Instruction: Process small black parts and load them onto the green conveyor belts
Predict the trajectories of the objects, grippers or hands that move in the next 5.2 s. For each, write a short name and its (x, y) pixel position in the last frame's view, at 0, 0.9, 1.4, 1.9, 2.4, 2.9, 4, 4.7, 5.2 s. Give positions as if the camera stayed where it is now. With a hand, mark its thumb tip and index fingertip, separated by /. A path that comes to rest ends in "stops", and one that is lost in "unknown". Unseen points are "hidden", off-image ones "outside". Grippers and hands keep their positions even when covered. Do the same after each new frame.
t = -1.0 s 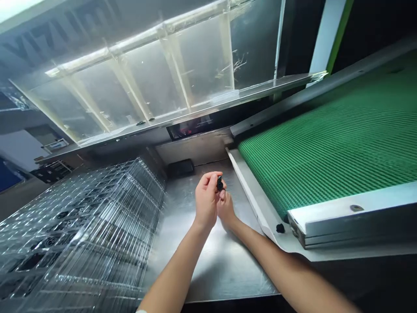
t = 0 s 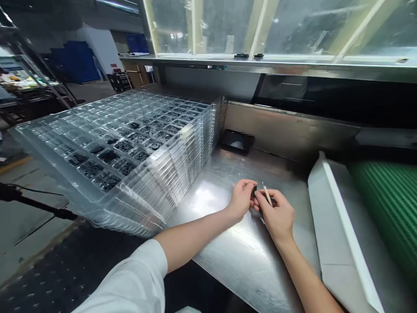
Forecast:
craft knife with cream handle: (268, 196) (280, 190) (272, 191) (264, 192) (274, 188) (272, 188) (280, 186) (275, 190) (269, 192)
small black plastic part: (255, 192) (260, 192) (259, 195) (256, 192) (259, 192) (262, 193) (266, 191) (264, 189) (260, 191)
left hand: (256, 180)/(256, 185) (260, 182)/(261, 189) (266, 184)/(262, 190) (260, 183)/(258, 187) (267, 185)/(263, 189) (269, 188)/(264, 188) (271, 187)/(273, 189) (266, 184)/(259, 186) (264, 186)/(258, 189)
right hand: (257, 191)/(259, 192) (266, 189)/(267, 191) (263, 190)/(262, 190) (258, 191)/(258, 190) (265, 190)/(264, 193) (266, 188)/(264, 191) (270, 189)/(268, 194) (264, 190)/(264, 191) (261, 191)/(259, 189)

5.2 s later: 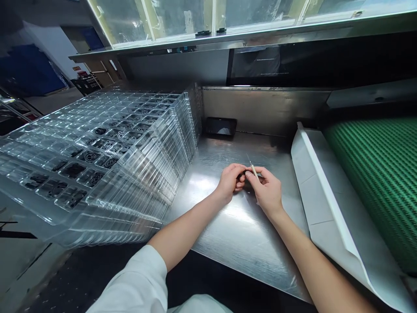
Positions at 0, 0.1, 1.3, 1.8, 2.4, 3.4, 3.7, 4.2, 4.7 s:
craft knife with cream handle: (254, 171) (258, 169) (260, 166) (256, 173) (258, 173) (262, 169) (261, 170) (263, 172) (247, 178)
small black plastic part: (246, 172) (245, 173) (245, 163) (242, 160) (243, 162) (247, 163) (250, 175) (240, 173) (237, 172)
left hand: (248, 167)/(244, 170) (248, 170)/(245, 169) (250, 164)/(251, 160) (245, 161)/(246, 155) (246, 162)/(248, 157) (248, 165)/(252, 160) (257, 169)/(258, 168) (244, 165)/(241, 168) (239, 171)/(235, 166)
right hand: (247, 172)/(245, 171) (249, 171)/(248, 169) (258, 166)/(255, 171) (250, 169)/(253, 180) (253, 168)/(255, 180) (257, 167)/(254, 174) (252, 168)/(252, 175) (254, 170)/(250, 173) (245, 179)/(240, 174)

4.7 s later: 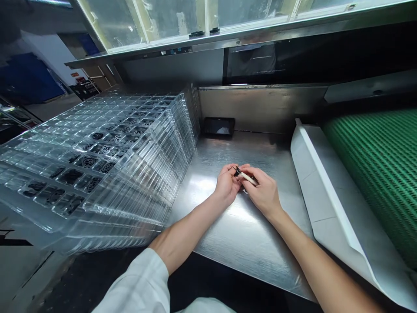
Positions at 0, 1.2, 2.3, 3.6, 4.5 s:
craft knife with cream handle: (247, 177) (260, 167) (255, 169) (258, 163) (258, 165)
small black plastic part: (237, 171) (247, 168) (247, 175) (250, 169) (248, 169)
left hand: (238, 171)/(234, 166) (245, 166)/(242, 169) (250, 168)/(244, 172) (250, 170)/(252, 167) (252, 167)/(252, 166)
right hand: (245, 179)/(240, 173) (247, 170)/(251, 170) (249, 170)/(248, 178) (251, 169)/(251, 176) (250, 169)/(251, 176)

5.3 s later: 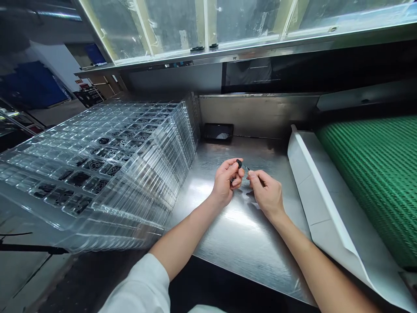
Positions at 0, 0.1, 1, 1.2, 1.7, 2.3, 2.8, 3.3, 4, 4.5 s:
small black plastic part: (238, 163) (239, 163) (239, 163) (238, 163) (239, 163) (239, 164) (240, 164) (241, 164) (249, 173) (248, 173)
left hand: (241, 161)/(241, 161) (241, 162)/(241, 161) (241, 162)/(241, 161) (241, 162)/(239, 161) (240, 162)/(241, 161) (241, 162)/(241, 161) (241, 162)/(242, 162) (242, 162)/(243, 162) (251, 170)/(249, 173) (255, 173)/(247, 174)

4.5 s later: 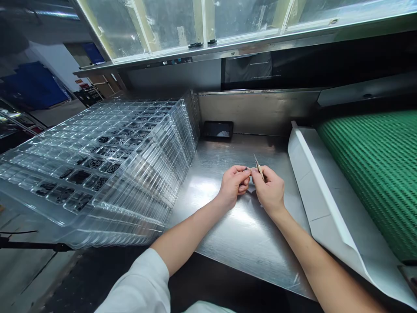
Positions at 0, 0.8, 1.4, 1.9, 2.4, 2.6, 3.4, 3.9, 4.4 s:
craft knife with cream handle: (259, 169) (260, 168) (258, 169) (258, 176) (249, 171) (250, 172) (252, 172) (251, 172) (248, 173)
left hand: (255, 169)/(247, 171) (255, 166)/(249, 178) (272, 190)/(272, 196) unknown
right hand: (253, 169)/(255, 180) (254, 169)/(254, 177) (251, 170)/(254, 176) (246, 173)/(250, 180) (243, 175)/(247, 179) stops

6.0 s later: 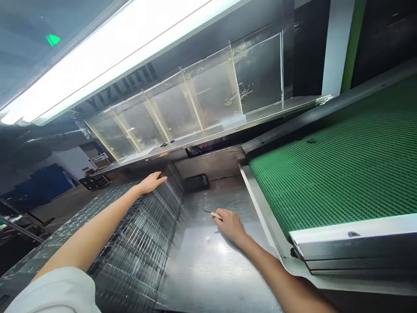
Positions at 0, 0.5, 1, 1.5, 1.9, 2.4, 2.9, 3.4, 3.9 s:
small black plastic part: (311, 141) (311, 141) (311, 141) (311, 141) (311, 141) (311, 141) (305, 142) (300, 143) (295, 144)
left hand: (166, 177)/(163, 173) (155, 175)/(156, 175) (150, 179)/(151, 177) (153, 181)/(153, 176) (215, 186)/(222, 169) (291, 146)/(280, 145) (306, 139)/(285, 145) (312, 144)/(298, 144) (291, 146)/(291, 146)
right hand: (217, 216)/(219, 222) (216, 217)/(218, 222) (215, 217)/(217, 223) (216, 218)/(216, 222) (216, 219)/(216, 223) (216, 223)/(216, 224) (213, 225)/(214, 224) stops

